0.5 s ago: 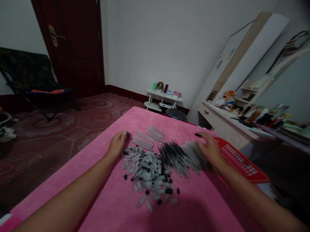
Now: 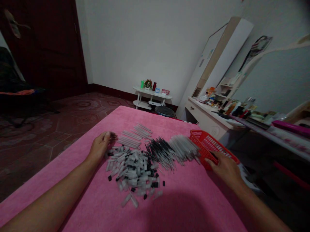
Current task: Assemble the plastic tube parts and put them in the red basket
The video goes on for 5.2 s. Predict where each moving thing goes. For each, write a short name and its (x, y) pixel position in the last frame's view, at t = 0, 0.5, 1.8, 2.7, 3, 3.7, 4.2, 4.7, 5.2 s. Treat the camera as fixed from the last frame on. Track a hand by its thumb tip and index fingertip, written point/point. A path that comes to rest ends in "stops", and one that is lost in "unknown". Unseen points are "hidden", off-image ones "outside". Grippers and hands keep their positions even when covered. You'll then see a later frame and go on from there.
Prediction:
bunch of translucent plastic tubes: hidden hidden (169, 128) (138, 133) (138, 132) (138, 132) hidden hidden hidden
bunch of translucent plastic tubes: hidden hidden hidden hidden hidden hidden (176, 147) (177, 145) (183, 136)
left hand: (111, 132)/(115, 135) (112, 133)/(115, 135) (113, 133)/(116, 135) (115, 134)/(116, 136) (115, 134)/(116, 136) (116, 135)/(116, 136) stops
right hand: (208, 157)/(210, 152) (183, 144)/(187, 137) (172, 135)/(171, 127) (143, 140)/(144, 131) (176, 142)/(177, 135) (182, 150)/(187, 144) (183, 149)/(185, 145) (184, 149)/(186, 145) (184, 142)/(186, 141)

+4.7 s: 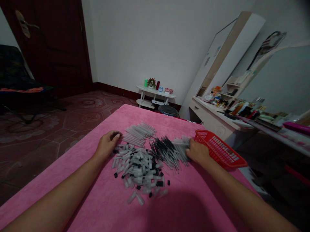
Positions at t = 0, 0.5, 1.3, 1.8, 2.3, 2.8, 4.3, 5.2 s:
bunch of translucent plastic tubes: (182, 144) (189, 136) (142, 126) (143, 127) (147, 128) hidden hidden hidden
right hand: (189, 149)/(191, 145) (189, 142)/(190, 141) (145, 126)/(148, 126) (146, 127)/(150, 127) (159, 130)/(160, 124) (194, 145)/(193, 141) (207, 153)/(208, 155) (189, 141)/(186, 139)

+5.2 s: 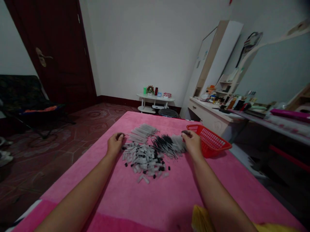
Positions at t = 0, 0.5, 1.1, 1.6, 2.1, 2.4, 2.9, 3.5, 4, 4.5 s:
translucent plastic pen tube: hidden hidden (162, 136) (123, 132) (132, 131) (136, 132) (138, 133) (147, 138) (140, 132) (148, 136)
small pen tip piece: hidden hidden hidden hidden hidden hidden hidden hidden (170, 161) (169, 153)
right hand: (183, 134)/(181, 133) (181, 149)/(184, 149) (169, 142)/(172, 147) (166, 151)/(164, 148) (165, 153)/(166, 153) (164, 146)/(164, 145) (163, 147)/(162, 146) (167, 142)/(166, 141) (170, 160)/(171, 159) (171, 159)/(168, 158)

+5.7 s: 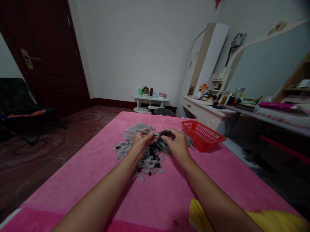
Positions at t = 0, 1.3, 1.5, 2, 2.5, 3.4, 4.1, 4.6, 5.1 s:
translucent plastic pen tube: (152, 134) (153, 136) (152, 136) (153, 136) (153, 136) (151, 132) (145, 123) (155, 134) (156, 135)
left hand: (155, 132)/(151, 131) (156, 134)/(151, 133) (155, 134)/(151, 134) (156, 135)/(152, 134) (156, 135)/(151, 134) (152, 133)/(149, 131) (146, 128)/(149, 128) (151, 136)/(149, 141) (152, 137)/(146, 143)
right hand: (163, 136)/(162, 135) (162, 135)/(164, 141) (162, 135)/(164, 142) (162, 134)/(164, 144) (160, 136)/(163, 144) (157, 137)/(156, 146) (161, 140)/(159, 140) (171, 135)/(168, 132) (171, 135)/(167, 132)

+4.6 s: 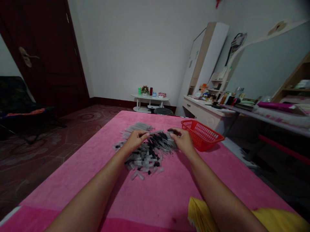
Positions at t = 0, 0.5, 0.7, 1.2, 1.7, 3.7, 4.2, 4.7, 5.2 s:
translucent plastic pen tube: (155, 133) (156, 134) (156, 135) (158, 136) (160, 138) (156, 127) (159, 130) (162, 132) (208, 125)
left hand: (151, 135)/(149, 140) (151, 136)/(146, 142) (151, 136)/(145, 142) (154, 136)/(152, 143) (154, 138)/(154, 144) (151, 131)/(151, 134) (155, 134)/(155, 136) (150, 130)/(150, 129) (145, 130)/(144, 129)
right hand: (171, 134)/(167, 131) (171, 134)/(167, 131) (170, 134)/(167, 131) (167, 135)/(163, 135) (168, 138)/(163, 136) unknown

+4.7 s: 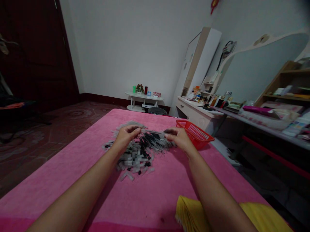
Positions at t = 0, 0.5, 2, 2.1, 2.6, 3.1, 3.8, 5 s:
translucent plastic pen tube: (153, 131) (198, 125) hidden hidden hidden hidden hidden hidden
translucent plastic pen tube: hidden hidden hidden hidden (127, 129) (129, 131) (132, 132) (120, 130)
left hand: (141, 129)/(141, 128) (136, 129)/(135, 128) (131, 129)/(130, 128) (130, 128)/(129, 127) (135, 130)/(134, 129) (137, 131)/(136, 131) (140, 133)/(139, 132) (122, 127)/(123, 127)
right hand: (164, 136)/(164, 134) (203, 128)/(203, 126) (169, 143)/(173, 143) (170, 142)/(173, 143) (168, 143)/(172, 143) (172, 140)/(174, 137) (174, 137)/(173, 135) (151, 145)/(151, 145)

